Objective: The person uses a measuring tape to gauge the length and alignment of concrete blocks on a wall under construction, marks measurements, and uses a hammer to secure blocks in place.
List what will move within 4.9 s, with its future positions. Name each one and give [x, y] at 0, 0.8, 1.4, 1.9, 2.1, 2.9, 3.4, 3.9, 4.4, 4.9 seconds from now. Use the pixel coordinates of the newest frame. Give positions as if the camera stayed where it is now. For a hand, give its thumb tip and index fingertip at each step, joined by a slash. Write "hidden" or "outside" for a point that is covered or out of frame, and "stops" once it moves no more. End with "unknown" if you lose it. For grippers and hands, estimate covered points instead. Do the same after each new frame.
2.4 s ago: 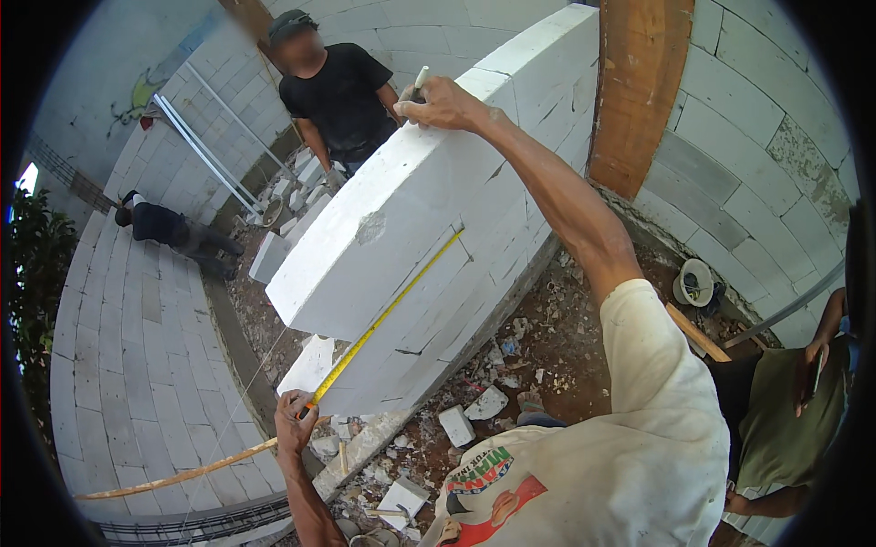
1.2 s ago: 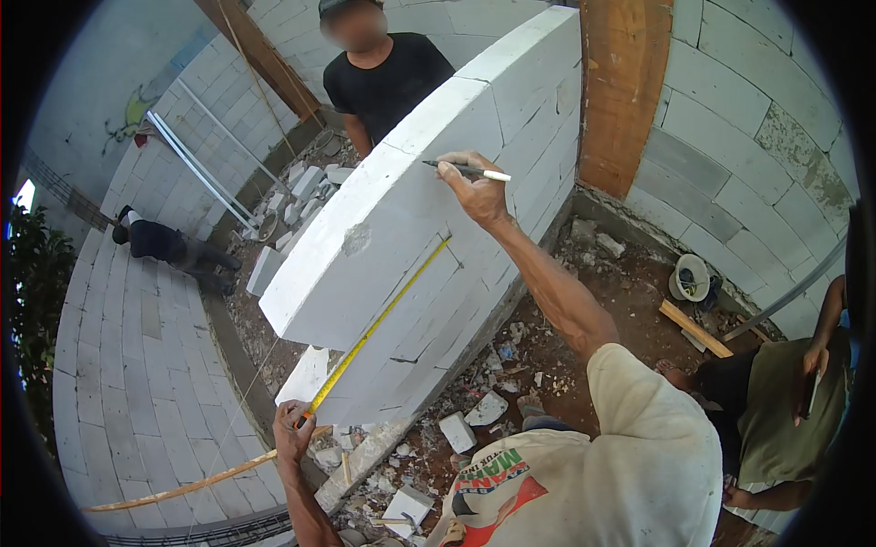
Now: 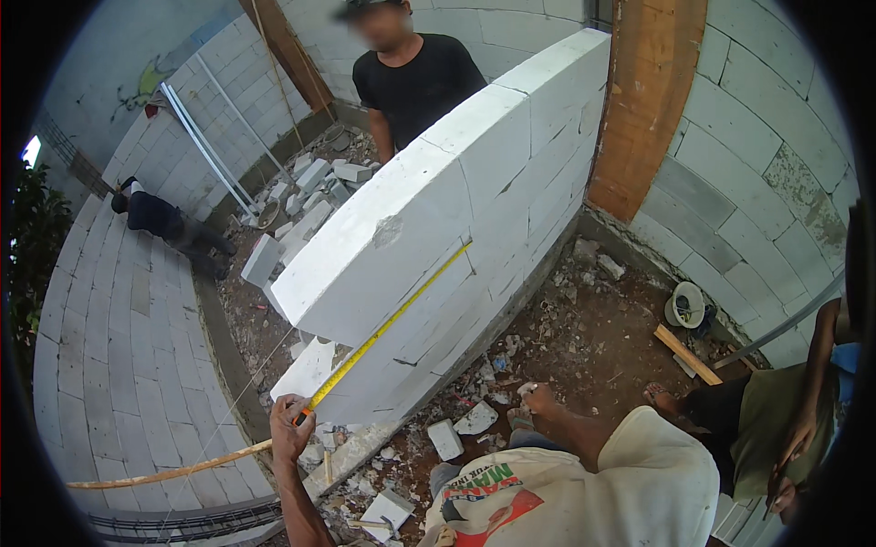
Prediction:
orange and black tape measure with yellow blade: [300, 414] [401, 512] hidden hidden hidden hidden hidden hidden hidden hidden
black marker pen with white cap: [527, 390] [516, 484] [520, 498] [544, 516] [550, 511] [552, 505] stops
left hand: [313, 419]/[309, 403] [409, 509]/[409, 505] [409, 506]/[411, 504] [411, 498]/[408, 505] [419, 502]/[418, 505] [423, 504]/[420, 504] [423, 500]/[420, 500] [428, 506]/[426, 505] [432, 510]/[430, 508] [426, 514]/[428, 511]
right hand: [521, 394]/[521, 393] [504, 487]/[507, 486] [510, 501]/[511, 502] [534, 518]/[533, 519] [536, 513]/[535, 511] [540, 509]/[538, 509] [538, 510]/[538, 508] [538, 506]/[537, 504] stops

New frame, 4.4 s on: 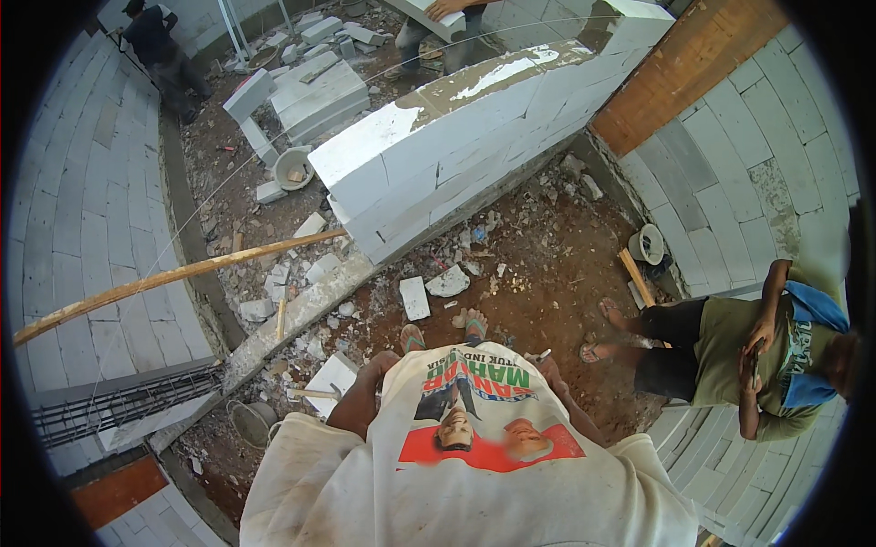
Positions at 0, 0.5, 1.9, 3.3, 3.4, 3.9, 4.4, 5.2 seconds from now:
black marker pen with white cap: [543, 357] [544, 356] [542, 358] [535, 348] [534, 351] [531, 350] [529, 348] [506, 290]
left hand: [407, 366]/[402, 366] [408, 366]/[408, 363] [408, 362]/[399, 358] [411, 364]/[401, 364] [412, 362]/[401, 362] [411, 361]/[399, 363] [413, 362]/[403, 362] [468, 309]/[453, 303]
right hand: [525, 358]/[522, 366] [526, 356]/[525, 367] [527, 353]/[525, 371] [532, 357]/[532, 362] [532, 360]/[532, 365] [527, 362]/[526, 367] [528, 359]/[529, 363] [499, 301]/[501, 306]

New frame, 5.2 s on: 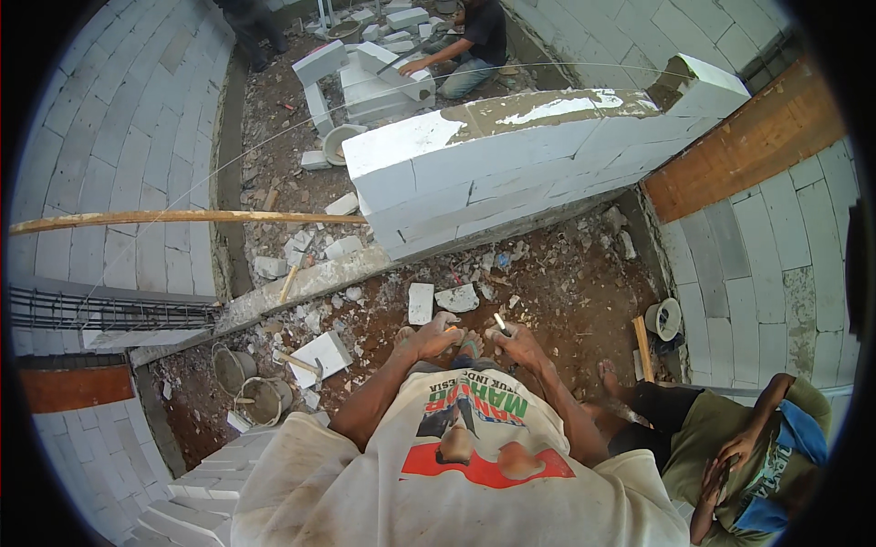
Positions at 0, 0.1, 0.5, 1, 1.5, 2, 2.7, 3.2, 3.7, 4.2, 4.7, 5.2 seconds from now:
orange and black tape measure with yellow blade: [450, 327] [460, 328] [426, 323] [273, 234] [268, 193] [259, 201] [261, 199] [269, 192] [269, 194] [286, 247] [351, 304] [360, 318]
black marker pen with white cap: [502, 325] [492, 316] [445, 304] [457, 167] [445, 141] [431, 125] [431, 137] [467, 231] [490, 303] [488, 344] [497, 356] [516, 358]
left hand: [460, 332]/[448, 321] [472, 330]/[456, 311] [439, 326]/[426, 304] [283, 236]/[288, 224] [277, 193]/[285, 185] [266, 200]/[273, 193] [269, 197]/[275, 190] [278, 192]/[286, 186] [277, 194]/[285, 188] [287, 238]/[298, 237] [354, 300]/[361, 301] [366, 314]/[373, 314]
right hand: [491, 334]/[492, 340] [481, 326]/[481, 335] [439, 317]/[440, 324] [432, 175]/[434, 183] [429, 145]/[430, 142] [412, 124]/[418, 118] [418, 137]/[423, 135] [452, 228]/[445, 242] [482, 300]/[475, 307] [483, 339]/[483, 355] [486, 362]/[490, 366] [511, 364]/[512, 367]

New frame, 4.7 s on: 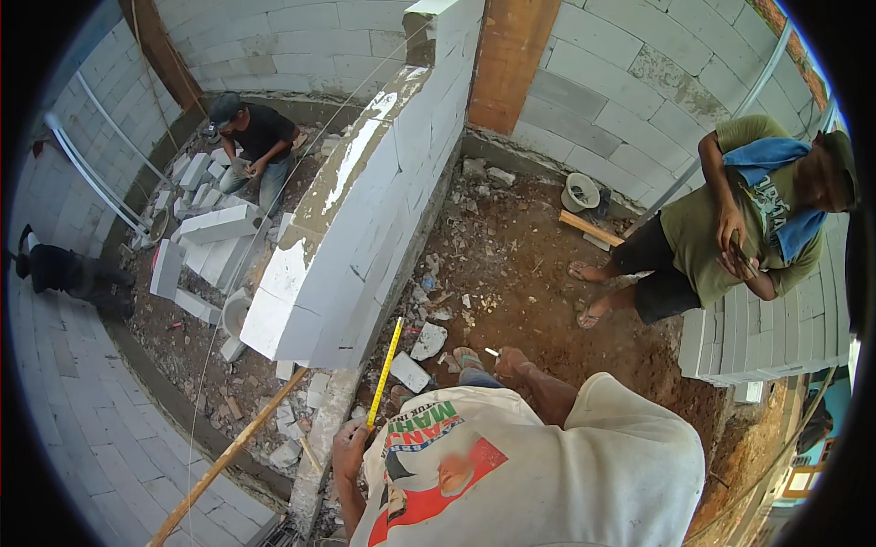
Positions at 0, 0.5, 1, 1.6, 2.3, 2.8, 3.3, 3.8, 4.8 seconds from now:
orange and black tape measure with yellow blade: [364, 433] [380, 436] [267, 442] [234, 428] [235, 422] stops
black marker pen with white cap: [495, 354] [510, 341] [518, 358] [521, 351] [515, 346] [516, 347] [511, 347] [514, 342] [512, 339]
left hand: [363, 429]/[368, 424] [381, 430]/[385, 424] [266, 438]/[266, 429] [240, 424]/[234, 412] [241, 419]/[236, 408] stops
right hand: [493, 367]/[499, 365] [511, 349]/[513, 349] [518, 367]/[524, 367] [522, 368]/[524, 365] [518, 359]/[522, 358] [514, 356]/[521, 361] [509, 356]/[513, 362] [515, 353]/[521, 356] [516, 353]/[520, 355]

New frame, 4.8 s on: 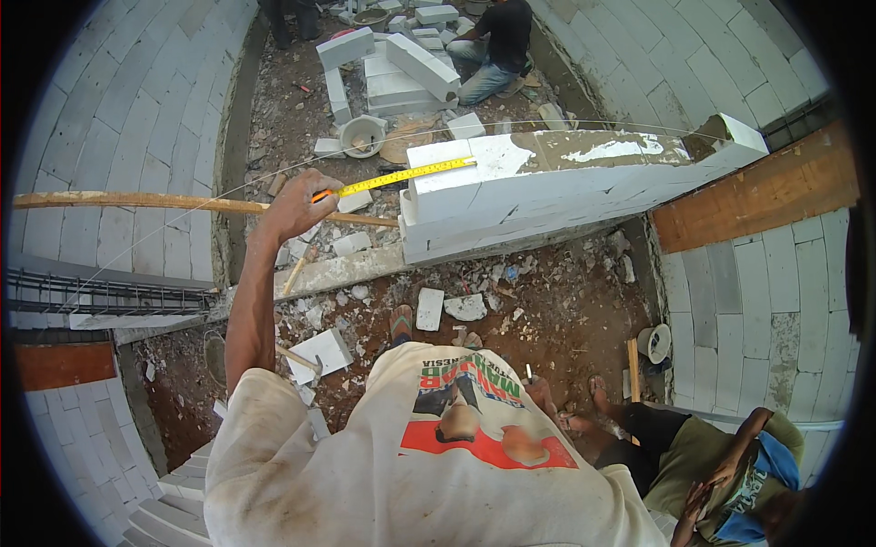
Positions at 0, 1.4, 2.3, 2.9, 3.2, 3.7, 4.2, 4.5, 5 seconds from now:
orange and black tape measure with yellow blade: [322, 196] [321, 197] [433, 323] [327, 212] [319, 232] [406, 273] [514, 311] [553, 379] [527, 443]
black marker pen with white cap: [530, 375] [523, 376] [527, 304] [505, 308] [500, 307] [453, 278] [523, 307] [566, 360] [542, 436]
left hand: [333, 201]/[337, 188] [333, 203]/[335, 192] [436, 329]/[441, 318] [339, 216]/[338, 202] [329, 219]/[333, 214] [413, 258]/[419, 247] [441, 212]/[444, 162] [502, 279]/[514, 244] [484, 344]/[478, 331]
right hand: [521, 386]/[521, 390] [517, 384]/[516, 387] [508, 299]/[503, 296] [493, 316]/[496, 316] [489, 315]/[492, 313] [428, 309]/[445, 271] [502, 325]/[507, 301] [557, 359]/[555, 352] [537, 429]/[532, 431]

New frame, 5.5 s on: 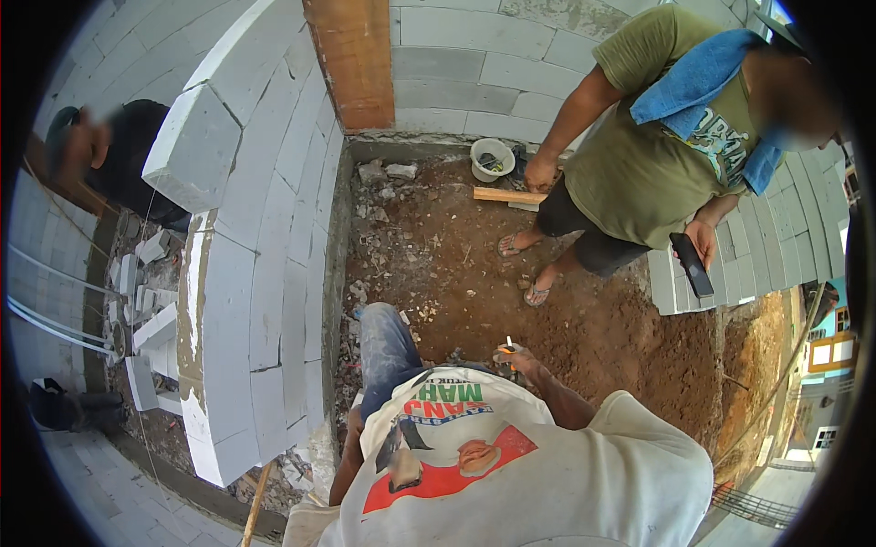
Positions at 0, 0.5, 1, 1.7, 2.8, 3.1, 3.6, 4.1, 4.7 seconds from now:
orange and black tape measure with yellow blade: [506, 351] [478, 285] [485, 198] hidden [493, 206] [496, 169] [491, 166] hidden hidden
black marker pen with white cap: [509, 343] [480, 275] [488, 188] hidden [492, 199] [497, 162] hidden hidden hidden
left hand: [371, 408]/[371, 408] [366, 370]/[366, 373] [353, 247]/[349, 250] [242, 438]/[219, 458] [422, 284]/[416, 296] [449, 278]/[428, 294] [469, 256]/[444, 277] [458, 252]/[456, 265] [479, 355]/[490, 350]
right hand: [496, 359]/[496, 355] [476, 290]/[477, 289] [484, 201]/[481, 205] [440, 152]/[441, 153] [488, 206]/[495, 207] [490, 168]/[498, 169] [498, 166]/[496, 160] [468, 197]/[465, 196] [377, 254]/[379, 248]

